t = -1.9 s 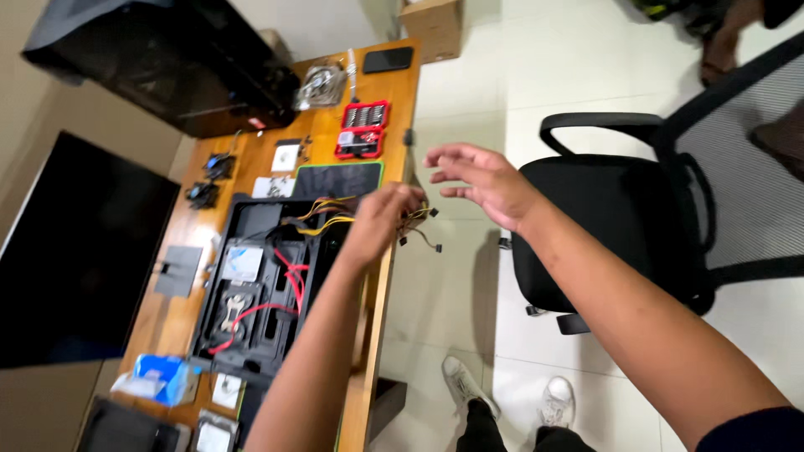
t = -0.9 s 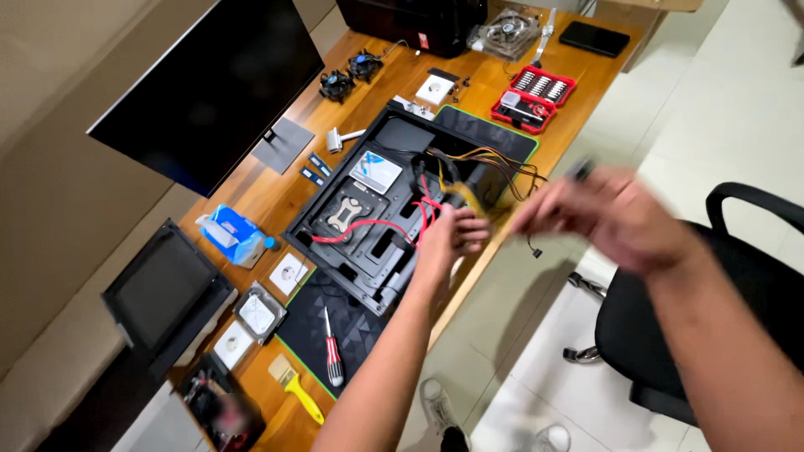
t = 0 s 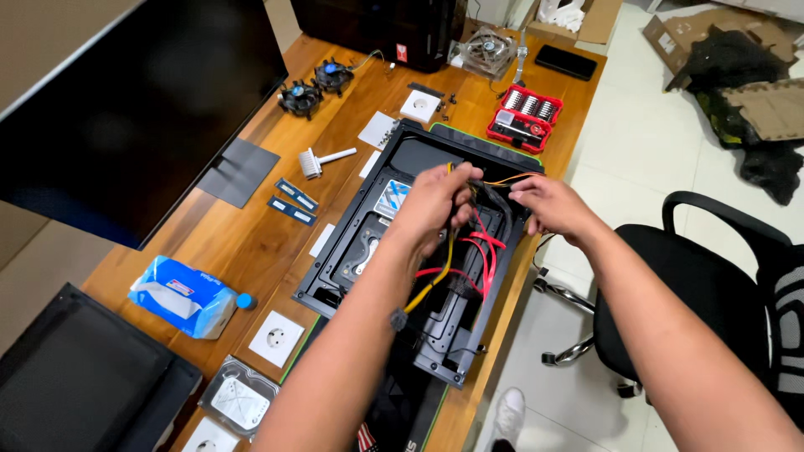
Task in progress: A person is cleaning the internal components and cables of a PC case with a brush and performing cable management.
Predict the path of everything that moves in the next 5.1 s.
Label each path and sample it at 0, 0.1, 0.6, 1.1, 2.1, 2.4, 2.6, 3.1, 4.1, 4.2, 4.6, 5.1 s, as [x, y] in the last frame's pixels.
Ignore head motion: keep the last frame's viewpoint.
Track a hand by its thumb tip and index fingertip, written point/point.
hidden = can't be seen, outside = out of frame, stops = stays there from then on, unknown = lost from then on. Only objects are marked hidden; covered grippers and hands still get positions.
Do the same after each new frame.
yellow and black power cable: [446, 257] [437, 248] [468, 188] [489, 189] [512, 157] [495, 161] [486, 174] [492, 185] [497, 190] [500, 192] [495, 194] [512, 185]
multicolored power wire bundle: [521, 180] [548, 186] [530, 194] [556, 198] [576, 202] [576, 202] [576, 202] [576, 199] [568, 205] stops
black sleeved power cable: [495, 201] [486, 199] [490, 197] [495, 201] [506, 203] [506, 203] [506, 203] [506, 203] [490, 206] [491, 208] [489, 211] [484, 223]
red SATA cable: [487, 251] [487, 251] [487, 251] [487, 251] [486, 260] [463, 254] [470, 247] [489, 254] stops
left hand: [467, 167]/[482, 172] [463, 159]/[477, 172] [452, 167]/[445, 184] [466, 192]/[458, 205] [469, 149]/[468, 151] [459, 155]/[457, 150] [449, 167]/[446, 174] [448, 165]/[440, 179] [462, 190]/[463, 185] [464, 193]/[462, 187] [472, 207]/[473, 200] [469, 206]/[476, 200]
right hand: [517, 196]/[514, 190] [507, 203]/[505, 195] [503, 197]/[498, 197] [501, 204]/[495, 204] [470, 236]/[468, 240] [465, 260]/[459, 262] [477, 255]/[464, 255] [528, 200]/[518, 194] [499, 213]/[494, 201] [499, 212]/[495, 201] [500, 214]/[493, 203] [485, 220]/[476, 211]

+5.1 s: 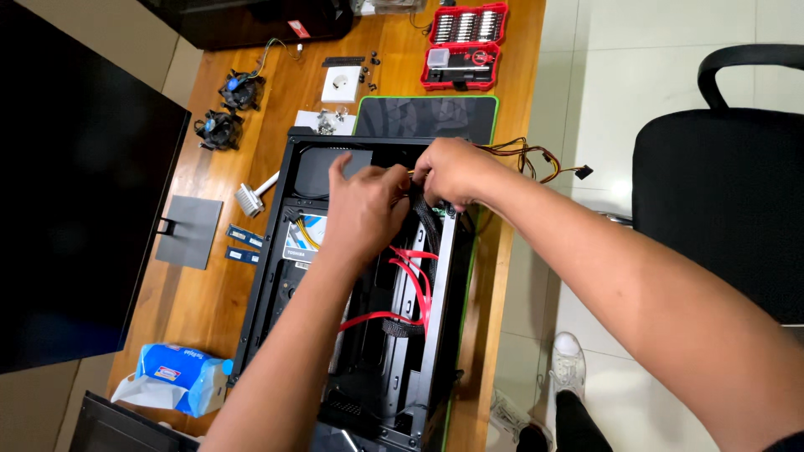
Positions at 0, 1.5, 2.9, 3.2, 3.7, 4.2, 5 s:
yellow and black power cable: [410, 176] [452, 145] [463, 143] [475, 112] [465, 110] [470, 96] [531, 111]
black sleeved power cable: [425, 213] [426, 221] hidden [416, 236] [417, 230] [422, 226] hidden
left hand: [398, 200]/[402, 191] [406, 209]/[420, 192] [407, 225]/[414, 219] [402, 231]/[409, 219] [403, 211]/[413, 211] [413, 219]/[418, 197] [458, 190]/[451, 141]
right hand: [431, 204]/[419, 195] [451, 143]/[445, 141] [441, 227]/[446, 225] [450, 201]/[466, 213] [483, 124]/[504, 145] [508, 113]/[511, 132] [601, 90]/[594, 93]

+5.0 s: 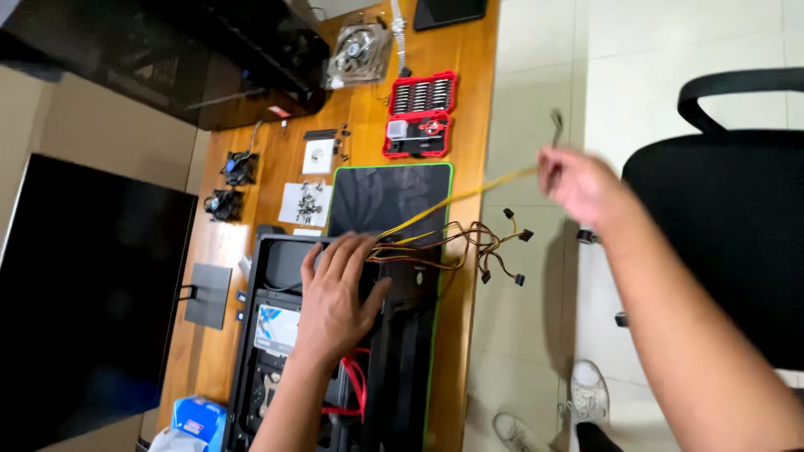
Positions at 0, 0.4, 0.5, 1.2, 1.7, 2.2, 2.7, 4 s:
yellow and black power cable: [459, 197] [469, 236] [469, 236] [464, 228] [443, 220] [377, 260] stops
multicolored power wire bundle: [471, 245] [471, 245] [471, 245] [482, 228] [435, 260] stops
red SATA cable: [337, 411] [337, 411] [337, 411] [337, 411] [337, 411] [337, 411] [337, 411] [355, 394]
left hand: [389, 282]/[375, 242] [398, 251]/[406, 236] [404, 244]/[415, 235] [421, 259]/[426, 243] [512, 359]/[511, 333] outside outside outside
right hand: [547, 150]/[541, 153] [528, 215]/[537, 222] [497, 195]/[498, 191] [503, 221]/[499, 211] [558, 196]/[526, 161] [445, 155]/[427, 142] [323, 337]/[302, 303] [301, 444]/[297, 431]

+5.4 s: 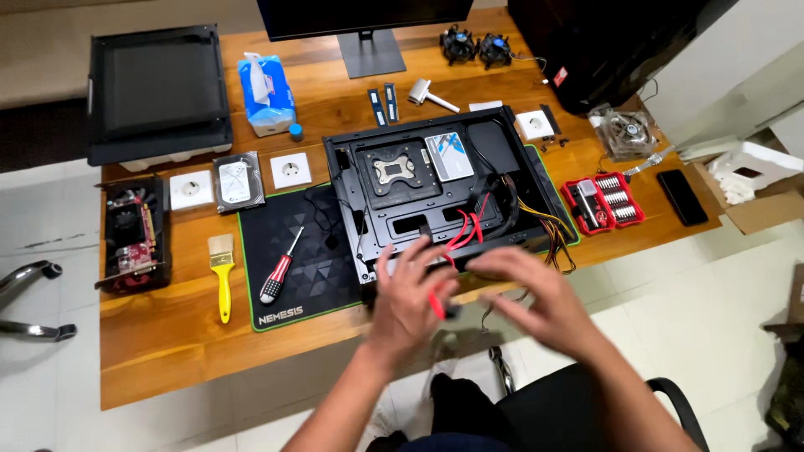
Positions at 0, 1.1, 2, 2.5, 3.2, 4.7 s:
red SATA cable: [440, 282] [360, 249] [397, 215] [379, 226] [384, 213] [384, 213]
red SATA cable: [467, 234] [445, 254] [459, 245] [446, 242] [454, 245] [440, 257]
left hand: [457, 285]/[454, 276] [359, 229]/[359, 246] [437, 239]/[438, 246] [429, 246]/[429, 253] [425, 263]/[422, 257] [413, 259]/[415, 264]
right hand: [479, 295]/[466, 271] [464, 232]/[466, 237] [492, 232]/[473, 234] [460, 212]/[464, 220] [476, 213]/[479, 224] [468, 242]/[469, 250]

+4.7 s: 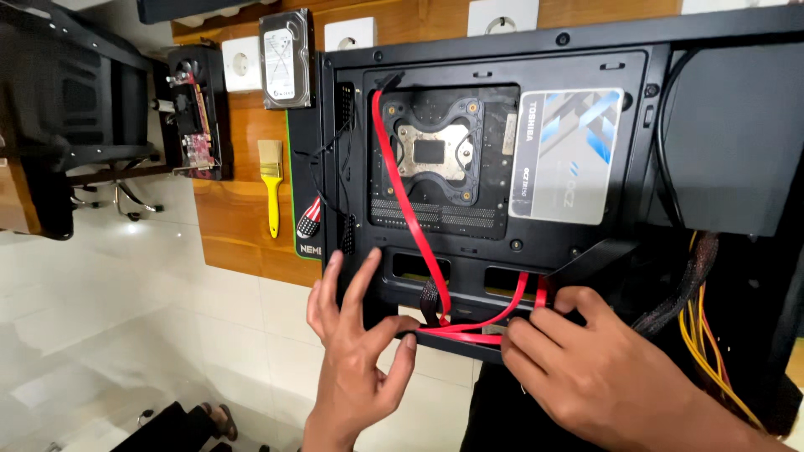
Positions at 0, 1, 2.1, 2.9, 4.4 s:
red SATA cable: [410, 216] [431, 205] [447, 192] [456, 201] [431, 238]
red SATA cable: [467, 333] [518, 329] [527, 298] [530, 294] [481, 316]
left hand: [409, 336]/[416, 335] [483, 301]/[471, 329] [496, 302]/[491, 288] [487, 319]/[482, 311] [427, 293]/[436, 278]
right hand: [515, 349]/[522, 349] [666, 355]/[659, 320] [556, 296]/[568, 292] [548, 299]/[545, 295] [475, 337]/[484, 336]

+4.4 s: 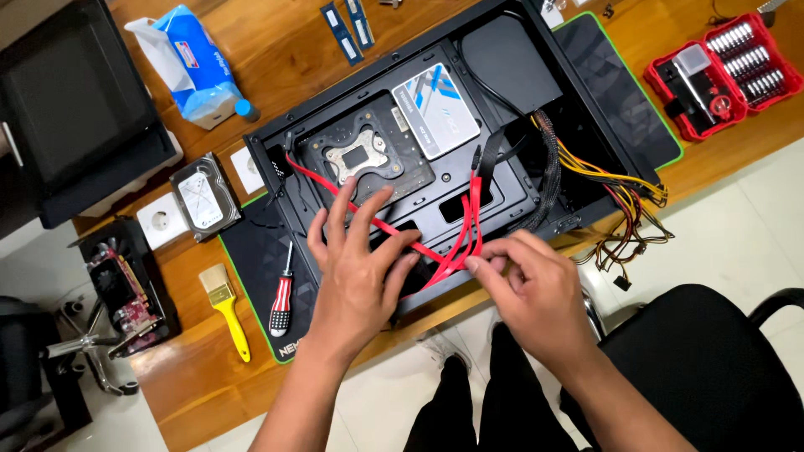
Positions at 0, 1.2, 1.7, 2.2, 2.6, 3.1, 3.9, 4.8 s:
red SATA cable: [392, 232] [446, 249] [435, 252] [464, 250] [488, 224] [564, 189] [599, 177] [568, 187]
red SATA cable: [462, 245] [462, 250] [476, 242] [476, 242] [476, 242] [477, 234] [468, 235] [463, 241]
left hand: [414, 256]/[413, 241] [437, 246]/[431, 253] [448, 263]/[456, 255] [365, 278]/[360, 267] [383, 259]/[384, 262] [435, 239]/[432, 248] [447, 232]/[438, 231] [411, 225]/[404, 227]
right hand: [469, 264]/[475, 259] [508, 258]/[514, 218] [498, 252]/[506, 239] [538, 219]/[544, 214] [548, 197]/[560, 190] [503, 235]/[495, 226] [470, 214]/[481, 210] [550, 222]/[549, 221]

